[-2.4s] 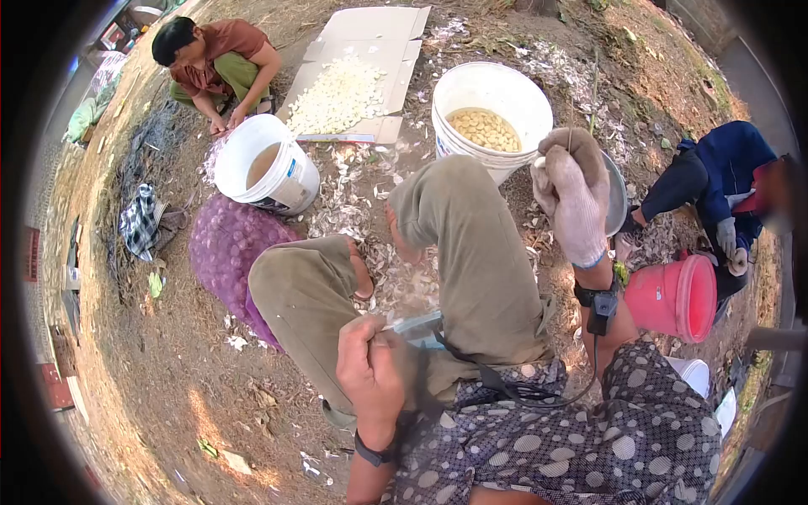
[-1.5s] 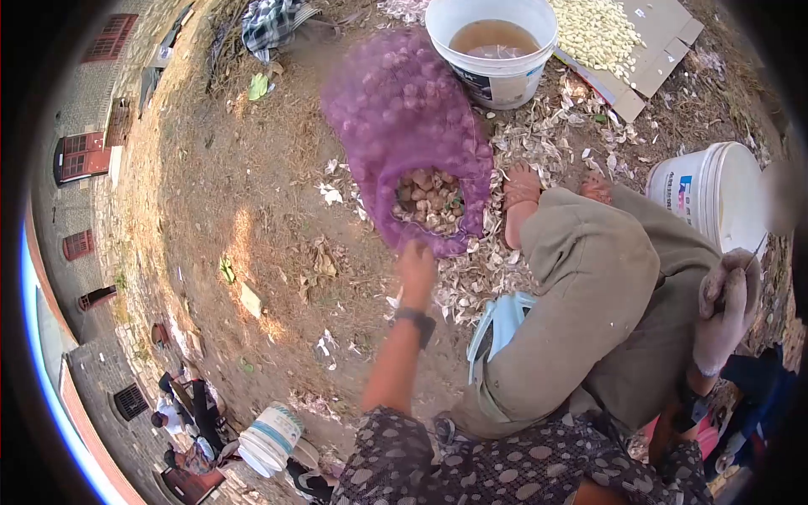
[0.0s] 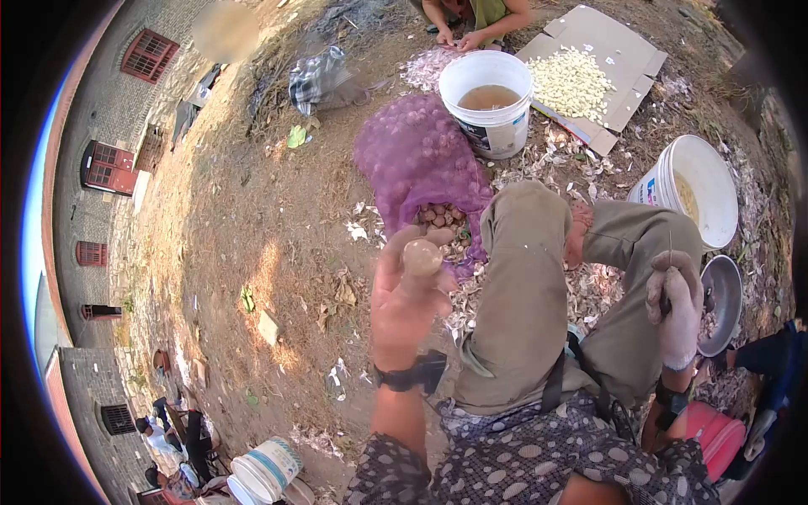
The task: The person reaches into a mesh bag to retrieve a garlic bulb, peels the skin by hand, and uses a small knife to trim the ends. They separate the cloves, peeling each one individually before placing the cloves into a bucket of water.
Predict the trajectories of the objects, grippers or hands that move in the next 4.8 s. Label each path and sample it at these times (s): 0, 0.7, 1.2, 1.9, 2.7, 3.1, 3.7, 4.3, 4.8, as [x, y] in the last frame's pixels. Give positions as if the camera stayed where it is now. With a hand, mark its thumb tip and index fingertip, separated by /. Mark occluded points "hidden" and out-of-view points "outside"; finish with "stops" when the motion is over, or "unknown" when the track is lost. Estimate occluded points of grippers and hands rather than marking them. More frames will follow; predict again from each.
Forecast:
small thin knife: [670, 256] [648, 340] [632, 339] [704, 302] [624, 340] [646, 331] [628, 333] [625, 322] [633, 334]
garlic bulb: [422, 258] [634, 323] [634, 313] [607, 312] [609, 325] [618, 322] [612, 334] [604, 321] [611, 322]
left hand: [402, 277]/[413, 232] [639, 325]/[641, 297] [636, 318]/[636, 287] [600, 297]/[607, 295] [605, 304]/[609, 307] [610, 295]/[619, 305] [607, 298]/[618, 315] [598, 290]/[610, 305] [597, 289]/[614, 309]
right hand: [673, 269]/[658, 263] [651, 358]/[644, 350] [636, 352]/[631, 346] [700, 311]/[691, 307] [651, 322]/[645, 318] [635, 334]/[643, 324] [621, 345]/[620, 338] [615, 335]/[616, 333] [622, 339]/[622, 340]

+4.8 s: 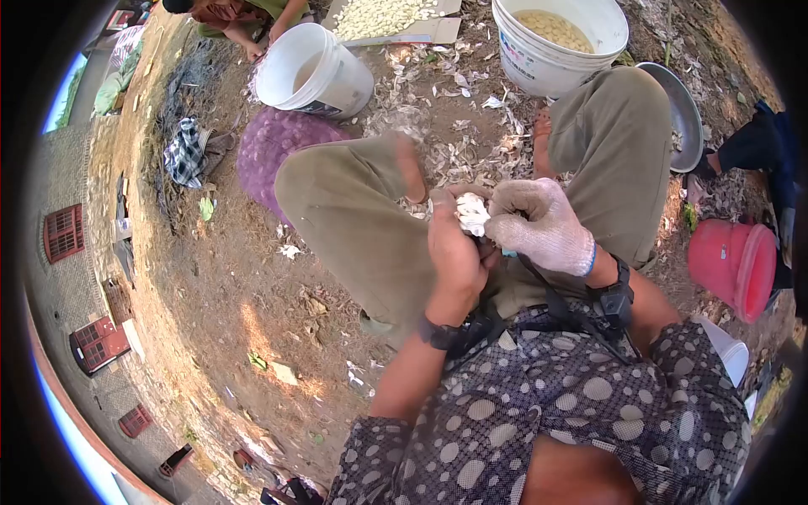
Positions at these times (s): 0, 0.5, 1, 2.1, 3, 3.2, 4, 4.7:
small thin knife: [508, 212] [521, 176] [519, 191] [509, 147] [505, 211] [501, 215] [503, 186] [504, 163]
garlic bulb: [472, 213] [437, 190] [472, 211] [468, 215] [481, 215] [485, 219] [471, 209] [460, 223]
left hand: [433, 189]/[478, 194] [398, 173]/[443, 164] [485, 228]/[475, 194] [481, 234]/[459, 192] [464, 205]/[475, 193] [462, 206]/[477, 201] [460, 210]/[469, 202] [482, 211]/[474, 184]
right hand: [492, 227]/[498, 226] [508, 181]/[515, 186] [496, 219]/[494, 194] [511, 156]/[508, 163] [484, 239]/[481, 198] [487, 237]/[482, 204] [477, 201]/[473, 191] [501, 168]/[489, 171]

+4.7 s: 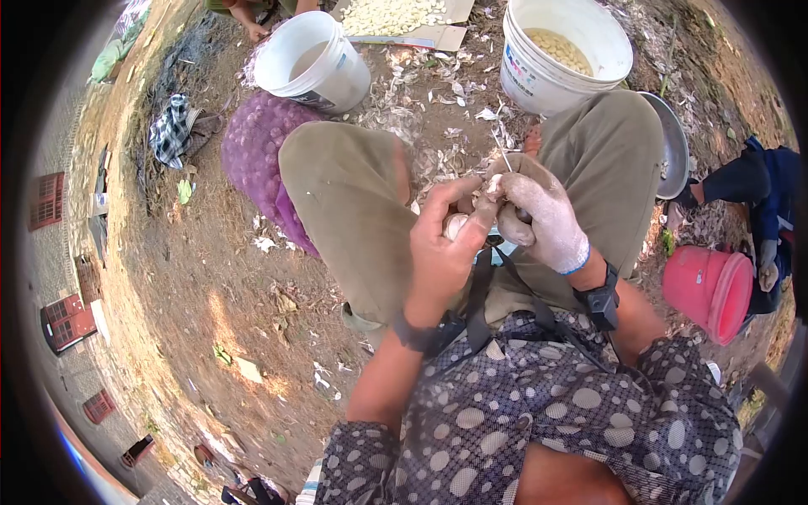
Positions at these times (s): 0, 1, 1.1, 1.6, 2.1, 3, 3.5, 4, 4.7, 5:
small thin knife: [511, 170] [525, 183] [527, 174] [522, 160] [539, 152] [542, 181] [491, 218] [506, 208] [501, 232] [496, 226]
garlic bulb: [460, 226] [447, 231] [443, 236] hidden hidden [497, 379] [463, 234] [456, 228] [472, 267] [465, 267]
left hand: [484, 216]/[476, 189] [468, 221]/[458, 200] [467, 226]/[459, 202] outside outside [511, 368]/[493, 340] [466, 223]/[462, 216] [455, 205]/[454, 191] [474, 218]/[484, 226] [469, 219]/[481, 230]
right hand: [508, 175]/[494, 177] [524, 192]/[508, 182] [527, 183]/[510, 175] [522, 162]/[509, 163] [539, 159]/[521, 156] [542, 193]/[523, 174] [473, 237]/[478, 215] [494, 212]/[494, 199] [490, 246]/[491, 224] [487, 238]/[489, 221]

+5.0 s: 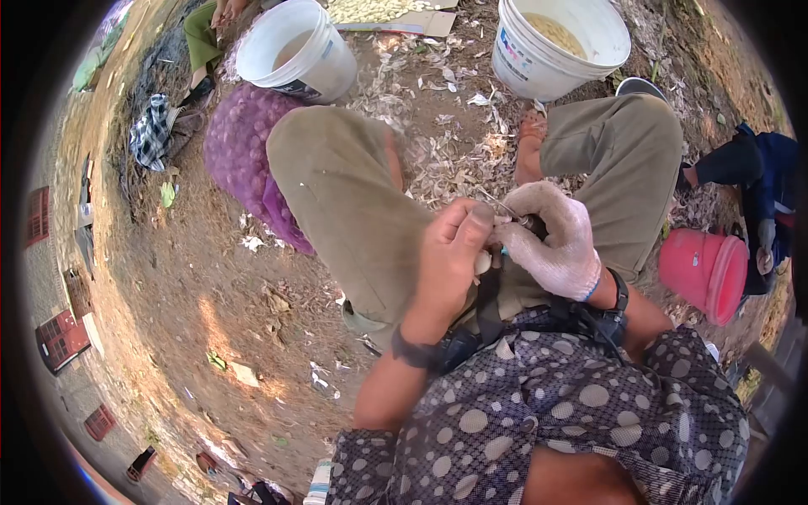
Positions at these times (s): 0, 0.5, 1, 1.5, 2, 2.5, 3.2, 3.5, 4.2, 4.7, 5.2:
small thin knife: [515, 216] [505, 218] [503, 215] [532, 221] [532, 219] [524, 180] [524, 193] [520, 200] [657, 15] [551, 152] [519, 199]
garlic bulb: [482, 260] [488, 260] [495, 260] [501, 260] [498, 258] [488, 257] [498, 265] [502, 268] [467, 236] [492, 221] [492, 227]
garlic clove: hidden hidden [495, 221] [510, 233] [515, 227] [520, 208] [510, 218] [518, 234] hidden hidden hidden
left hand: [486, 209]/[497, 219] [480, 211]/[485, 226] [480, 205]/[482, 224] [496, 209]/[508, 228] [497, 218]/[500, 224] [493, 217]/[498, 220] [507, 228]/[502, 230] [511, 242]/[510, 247] [449, 189]/[470, 204] [499, 211]/[497, 188] [512, 229]/[492, 182]
right hand: [506, 229]/[509, 210] [496, 232]/[497, 210] [502, 228]/[503, 209] [522, 232]/[520, 217] [520, 237]/[522, 214] [532, 193]/[524, 202] [519, 206]/[515, 205] [520, 216]/[511, 219] [659, 20]/[648, 17] [550, 167]/[536, 160] [515, 212]/[510, 203]

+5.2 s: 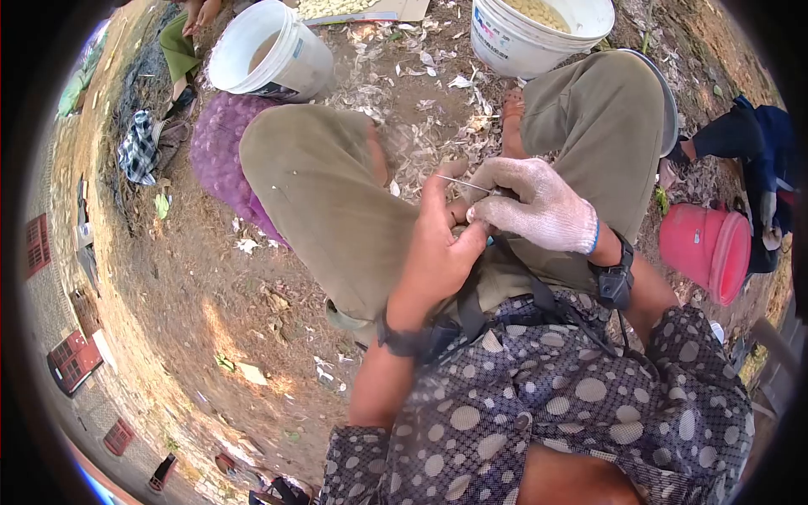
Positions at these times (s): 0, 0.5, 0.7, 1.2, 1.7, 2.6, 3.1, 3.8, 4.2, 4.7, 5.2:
small thin knife: [487, 191] [483, 164] [480, 159] [477, 161] [499, 143] [480, 189] [466, 164] [481, 171] [588, 12] outside [498, 146]
garlic bulb: [463, 221] [446, 227] [441, 224] [451, 230] [432, 219] [442, 230] [428, 216] [432, 223] [432, 230] [428, 212] [437, 195]
garlic clove: [472, 215] [473, 199] [467, 195] [453, 190] [437, 184] [454, 185] [450, 181] [467, 197] [568, 25] hidden hidden
left hand: [483, 223]/[461, 173] [475, 214]/[463, 187] [465, 208]/[460, 184] [455, 197]/[459, 184] [421, 188]/[424, 170] [435, 189]/[440, 186] [446, 187]/[446, 189] [414, 181]/[419, 182] [422, 188]/[426, 191] [406, 185]/[420, 182] [408, 176]/[442, 170]
right hand: [483, 206]/[479, 195] [483, 177]/[483, 194] [478, 172]/[478, 192] [470, 173]/[468, 189] [486, 149]/[484, 136] [461, 201]/[454, 183] [458, 182]/[452, 175] [481, 198]/[464, 184] [583, 21]/[567, 22] outside/[608, 0] [496, 162]/[496, 170]

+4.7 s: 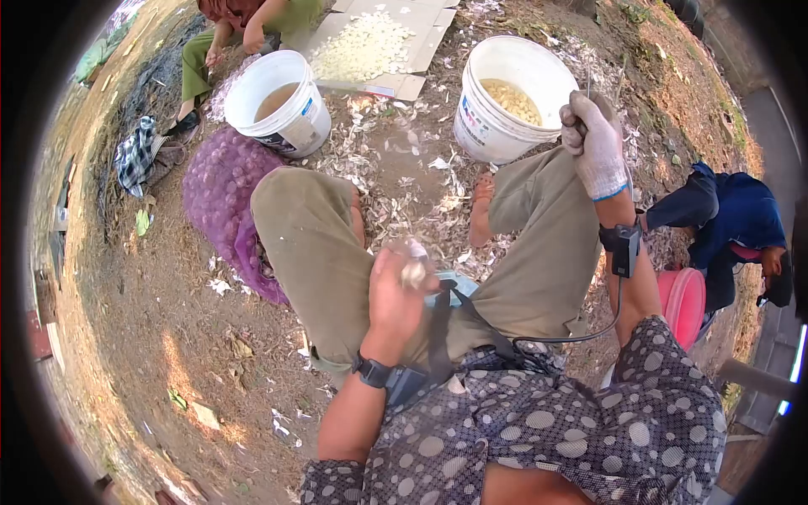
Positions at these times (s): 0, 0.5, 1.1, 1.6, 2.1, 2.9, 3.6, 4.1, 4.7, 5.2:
small thin knife: [588, 88] [476, 221] [452, 261] [453, 249] [440, 235] hidden hidden hidden [468, 218] [456, 229]
garlic bulb: [413, 271] [421, 258] [446, 272] [422, 273] [435, 278] [420, 278] [400, 274] [411, 279] [394, 274] [415, 277]
garlic clove: hidden hidden hidden [440, 265] [443, 255] [449, 256] [428, 255] [437, 258] [461, 238] [445, 250]
left hand: [398, 247]/[409, 246] [400, 240]/[427, 238] [433, 252]/[437, 232] [409, 249]/[422, 234] [423, 263]/[435, 251] [434, 265]/[437, 255] [415, 266]/[418, 260] [424, 270]/[427, 265] [411, 266]/[413, 250] [432, 265]/[431, 253]
right hand: [575, 98]/[572, 104] [473, 233]/[472, 240] [444, 286]/[449, 259] [447, 265]/[432, 260] [453, 238]/[446, 258] [459, 242]/[447, 259] [448, 244]/[445, 248] [447, 259]/[446, 251] [469, 228]/[459, 239] [454, 241]/[447, 252]

